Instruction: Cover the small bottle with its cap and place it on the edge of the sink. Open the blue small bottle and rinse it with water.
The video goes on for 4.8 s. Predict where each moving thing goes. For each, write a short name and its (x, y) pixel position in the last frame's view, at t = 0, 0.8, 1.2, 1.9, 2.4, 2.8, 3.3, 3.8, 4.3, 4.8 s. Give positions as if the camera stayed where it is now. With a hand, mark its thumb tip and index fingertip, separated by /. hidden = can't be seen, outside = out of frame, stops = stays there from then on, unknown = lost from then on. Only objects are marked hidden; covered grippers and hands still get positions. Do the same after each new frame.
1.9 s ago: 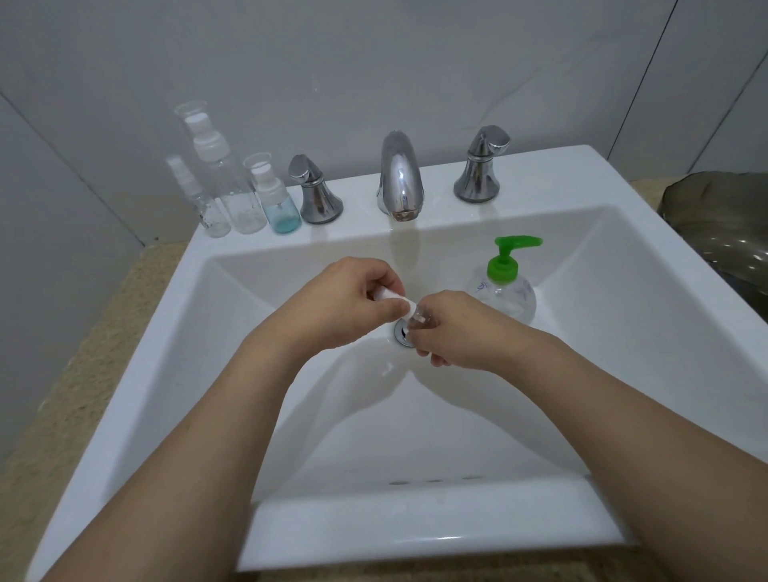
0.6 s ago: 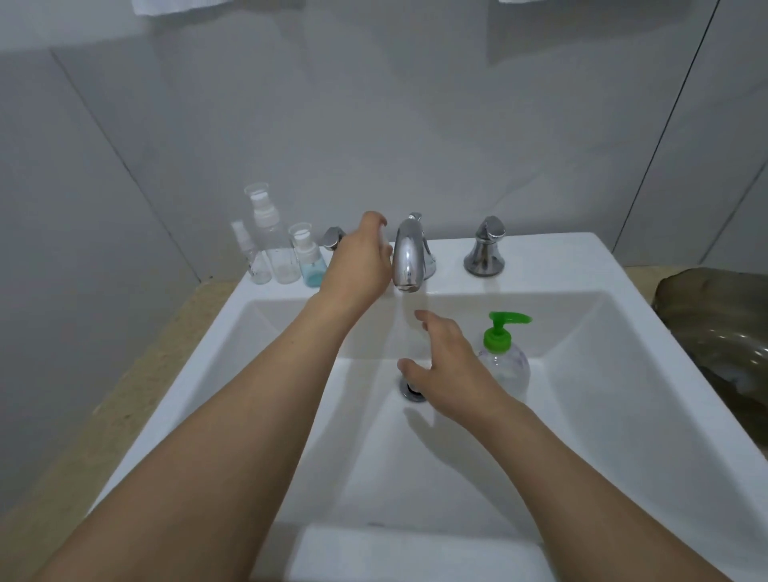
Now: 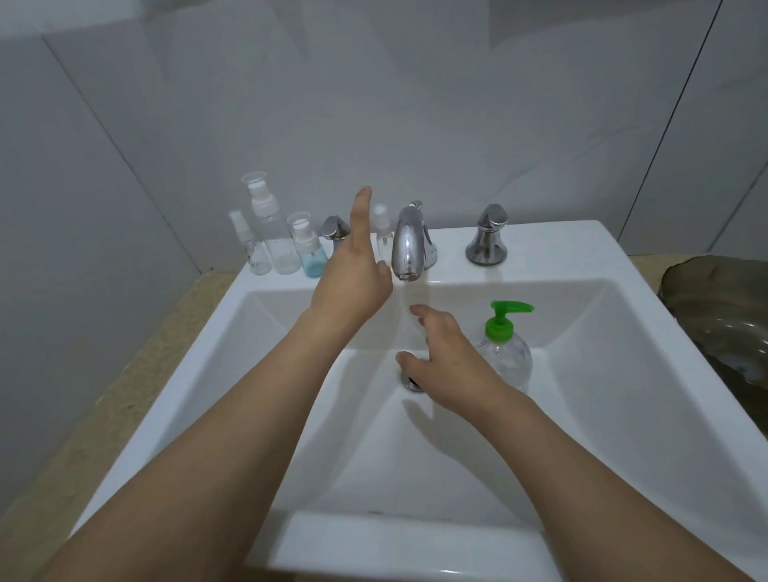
small blue bottle: (313, 260) (313, 260) (345, 296) (404, 362) (405, 369) (410, 364) (408, 367) (410, 365) (412, 356) (404, 341)
white pump cap of the blue bottle: (302, 230) (304, 239) (305, 243) (374, 338) (374, 356) (381, 359) (376, 362) (380, 361) (349, 342) (315, 275)
left hand: (379, 261)/(364, 189) (300, 263)/(298, 219) (306, 248)/(291, 228) (379, 347)/(384, 324) (379, 364)/(381, 354) (385, 340)/(369, 365) (382, 332)/(385, 343) (387, 347)/(366, 368) (352, 328)/(342, 364) (331, 277)/(320, 287)
right hand: (401, 349)/(412, 301) (398, 357)/(403, 310) (399, 358)/(402, 316) (391, 373)/(401, 350) (390, 390)/(402, 363) (395, 386)/(409, 354) (393, 387)/(406, 355) (397, 384)/(411, 355) (403, 375)/(418, 348) (385, 353)/(394, 325)

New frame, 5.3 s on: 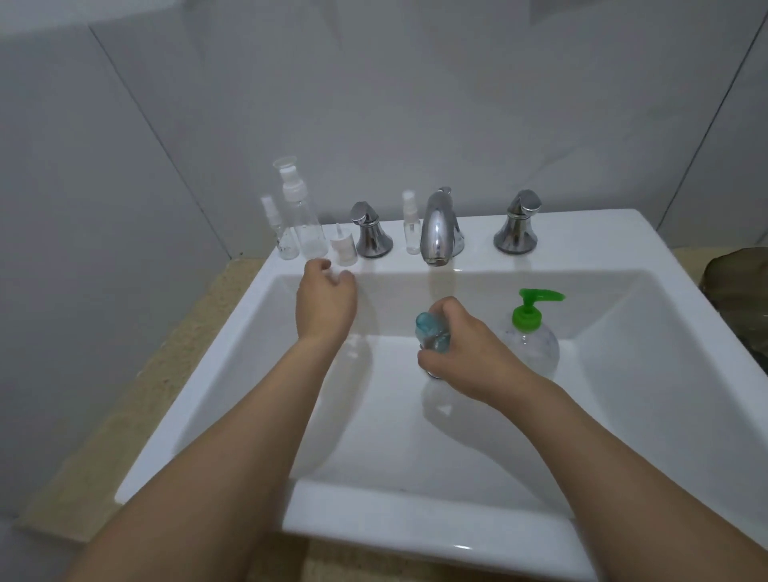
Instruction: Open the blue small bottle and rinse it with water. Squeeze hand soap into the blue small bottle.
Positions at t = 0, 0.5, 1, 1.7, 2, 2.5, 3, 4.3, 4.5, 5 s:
small blue bottle: (433, 334) (570, 353) (573, 311) (565, 312) (566, 317) (575, 306) (567, 313) (568, 316) (569, 316) (574, 306)
clear soap dispenser with green pump: (530, 340) (530, 340) (541, 355) stops
left hand: (345, 271)/(334, 266) (465, 307)/(468, 338) (525, 273)/(521, 315) (519, 290)/(511, 319) (518, 303)/(517, 321) (539, 276)/(519, 317) (522, 300)/(519, 321) (520, 302)/(524, 323) (518, 303)/(518, 323) (536, 284)/(532, 319)
right hand: (421, 350)/(427, 322) (558, 386)/(554, 367) (564, 328)/(574, 311) (563, 327)/(566, 312) (563, 335)/(566, 318) (569, 325)/(576, 311) (564, 329)/(568, 315) (566, 330)/(566, 315) (565, 332)/(567, 318) (568, 324)/(575, 310)

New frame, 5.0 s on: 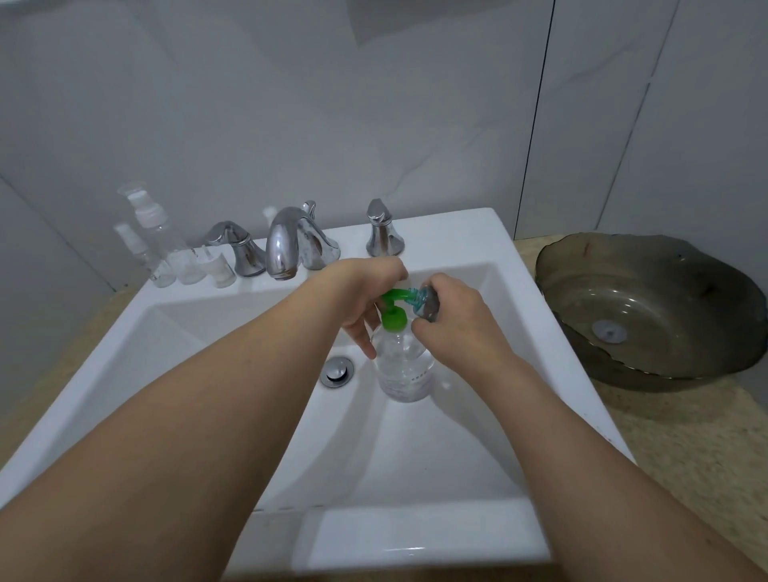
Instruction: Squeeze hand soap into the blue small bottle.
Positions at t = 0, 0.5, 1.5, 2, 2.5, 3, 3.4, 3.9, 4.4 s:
left hand: (398, 284)/(403, 317) (385, 307)/(392, 323) (391, 295)/(396, 318) (382, 308)/(390, 325) (402, 283)/(402, 318) (383, 305)/(392, 323) (395, 286)/(396, 319) (395, 291)/(395, 317) (388, 298)/(392, 321)

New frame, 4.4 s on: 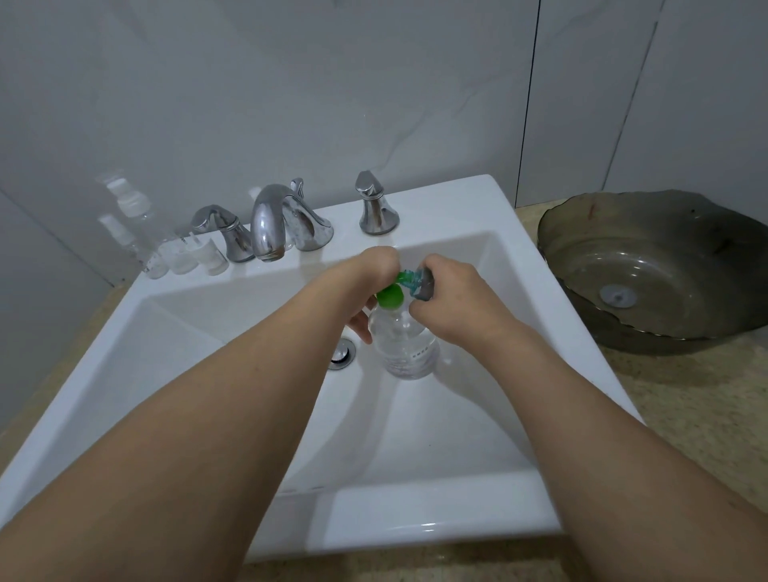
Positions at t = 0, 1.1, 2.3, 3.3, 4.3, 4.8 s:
left hand: (385, 275)/(391, 299) (385, 279)/(390, 301) (391, 276)/(394, 299) (389, 269)/(395, 292) (389, 270)/(409, 314) (389, 277)/(405, 303)

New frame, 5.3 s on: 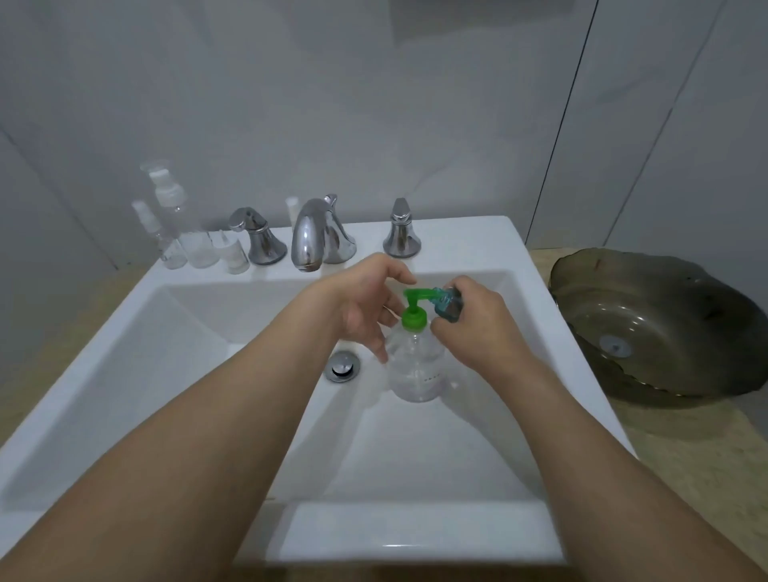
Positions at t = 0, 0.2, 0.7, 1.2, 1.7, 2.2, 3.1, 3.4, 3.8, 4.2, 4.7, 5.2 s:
left hand: (413, 289)/(413, 320) (414, 283)/(411, 312) (397, 308)/(400, 327) (415, 283)/(410, 318) (399, 308)/(408, 323) (422, 289)/(411, 320) (410, 299)/(410, 321) (420, 287)/(412, 317) (399, 303)/(401, 322) (421, 289)/(411, 319) (403, 301)/(402, 321) (401, 300)/(401, 320)

